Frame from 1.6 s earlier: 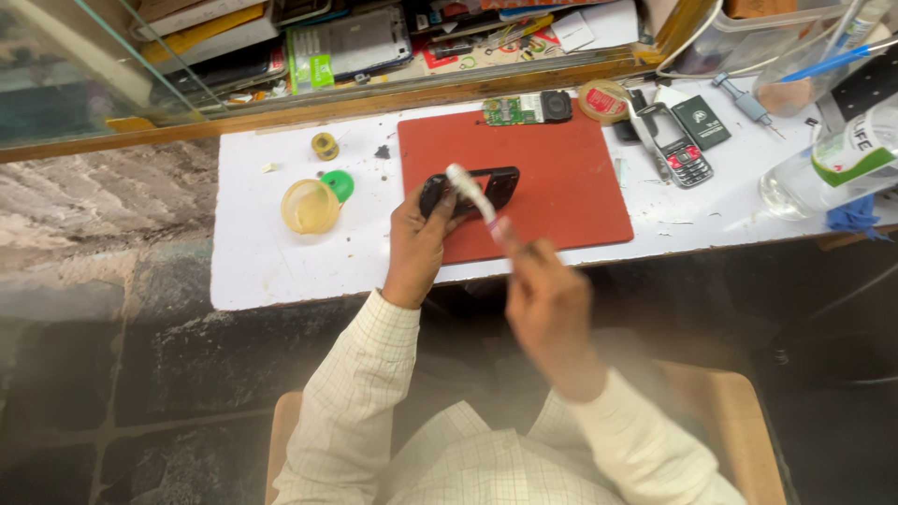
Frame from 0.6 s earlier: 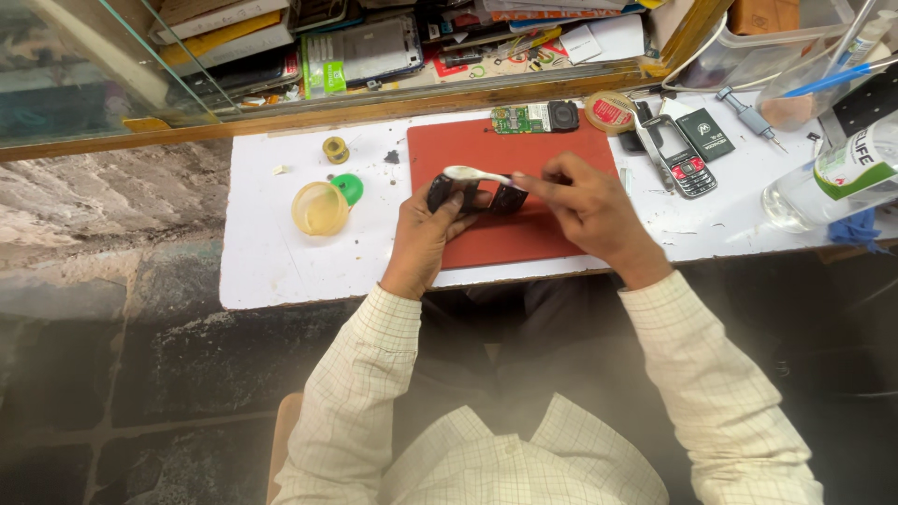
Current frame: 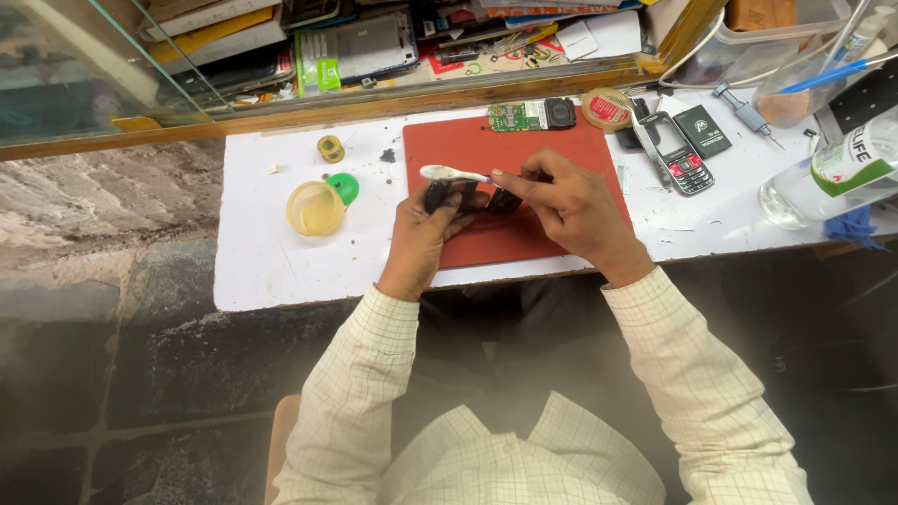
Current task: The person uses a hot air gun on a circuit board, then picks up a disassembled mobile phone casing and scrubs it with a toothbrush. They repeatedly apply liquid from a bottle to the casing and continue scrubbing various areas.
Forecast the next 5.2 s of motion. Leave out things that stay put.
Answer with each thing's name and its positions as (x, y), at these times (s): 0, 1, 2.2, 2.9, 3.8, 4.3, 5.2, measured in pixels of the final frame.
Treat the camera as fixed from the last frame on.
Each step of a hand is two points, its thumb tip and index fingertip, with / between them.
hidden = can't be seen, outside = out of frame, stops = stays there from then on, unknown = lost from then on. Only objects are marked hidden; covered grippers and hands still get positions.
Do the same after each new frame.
black phone casing: (473, 198) (461, 178) (380, 164) (393, 161) (517, 178) (512, 179) (505, 182)
purple and white toothbrush: (494, 180) (628, 179) (624, 179) (635, 173) (641, 178) (641, 178) (635, 156)
left hand: (455, 196)/(467, 183) (423, 173)/(438, 157) (448, 249)/(444, 237) (418, 180)/(359, 141) (516, 247)/(477, 142) (500, 202)/(476, 130) (467, 127)/(514, 114)
right hand: (541, 197)/(505, 178) (639, 204)/(637, 181) (636, 207)/(632, 182) (645, 197)/(644, 174) (530, 162)/(519, 140) (529, 170)/(525, 134) (649, 183)/(645, 166)

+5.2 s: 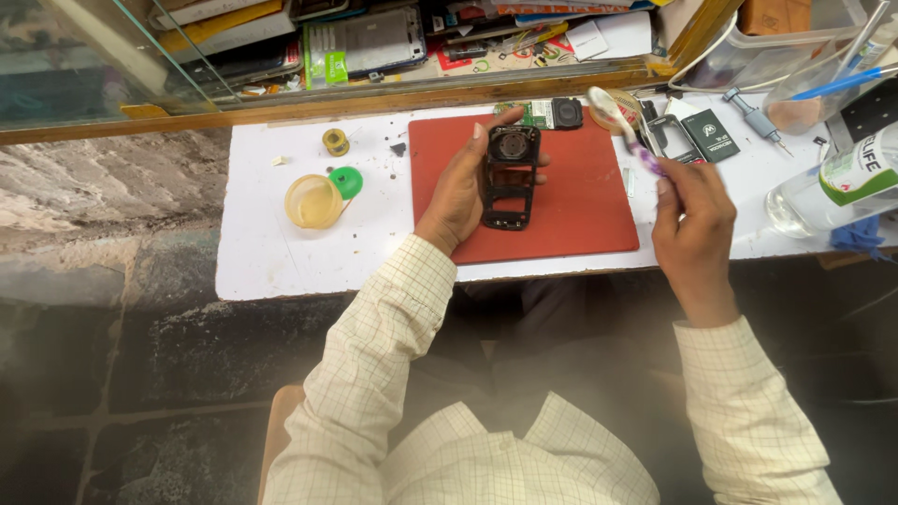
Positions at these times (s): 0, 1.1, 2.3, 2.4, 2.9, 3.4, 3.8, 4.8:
purple and white toothbrush: (643, 154) (577, 168) (518, 216) (519, 217) (514, 211) (519, 215) (518, 231) (563, 174)
left hand: (474, 120)/(522, 109) (482, 124)/(528, 150) (464, 128)/(520, 128) (466, 129)/(522, 129) stops
right hand: (656, 183)/(653, 166) (619, 177)/(590, 170) (542, 268)/(527, 224) (549, 267)/(532, 226) (538, 258)/(522, 214) (542, 259)/(526, 217) (537, 266)/(529, 225) (592, 205)/(571, 177)

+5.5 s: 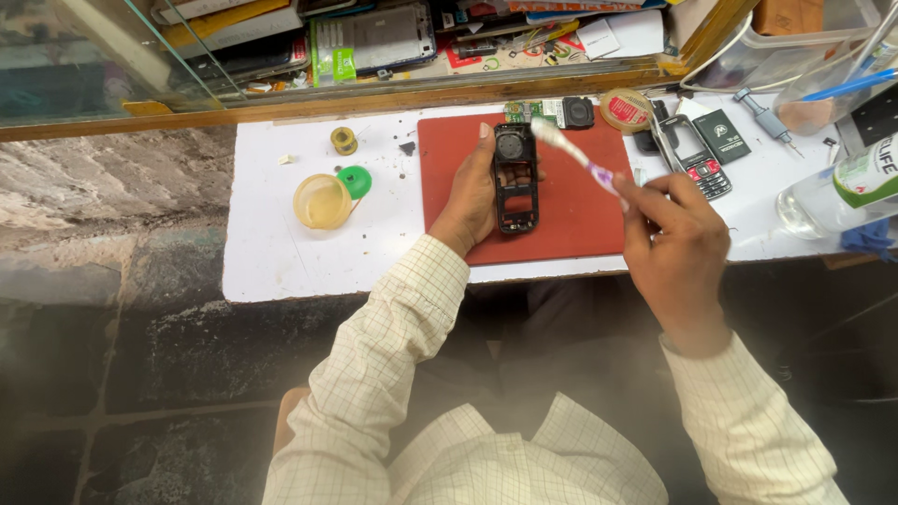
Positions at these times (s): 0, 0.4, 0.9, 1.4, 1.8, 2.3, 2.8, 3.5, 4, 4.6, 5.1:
purple and white toothbrush: (599, 173) (589, 201) (526, 217) (566, 206) (569, 204) (641, 171) (647, 180) stops
flat orange-brown box: (789, 17) (789, 17) (789, 17) (789, 17) (789, 17) (789, 17) (789, 17) outside outside outside outside
left hand: (481, 128)/(525, 145) (481, 128)/(523, 148) (476, 128)/(522, 144) (479, 128)/(526, 145) (478, 127)/(527, 145) (477, 127)/(520, 143) (485, 128)/(519, 137) (488, 138)/(516, 135) (485, 141)/(517, 137) (485, 140)/(519, 138) (476, 139)/(504, 141)
right hand: (624, 207)/(612, 183) (622, 220)/(609, 200) (544, 250)/(537, 216) (589, 244)/(571, 210) (599, 234)/(586, 202) (650, 200)/(651, 175) (888, 56)/(896, 41) outside outside outside (715, 1)/outside

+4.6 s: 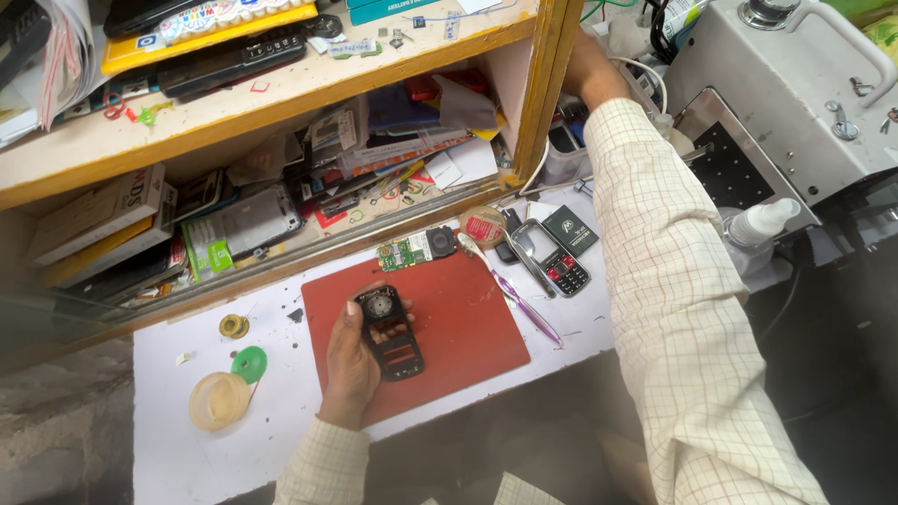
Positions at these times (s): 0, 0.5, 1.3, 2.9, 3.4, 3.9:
flat orange-brown box: (588, 58) (588, 77) (588, 77) hidden hidden hidden
right hand: (545, 51)/(550, 33) (527, 113)/(551, 94) (648, 22)/outside unknown

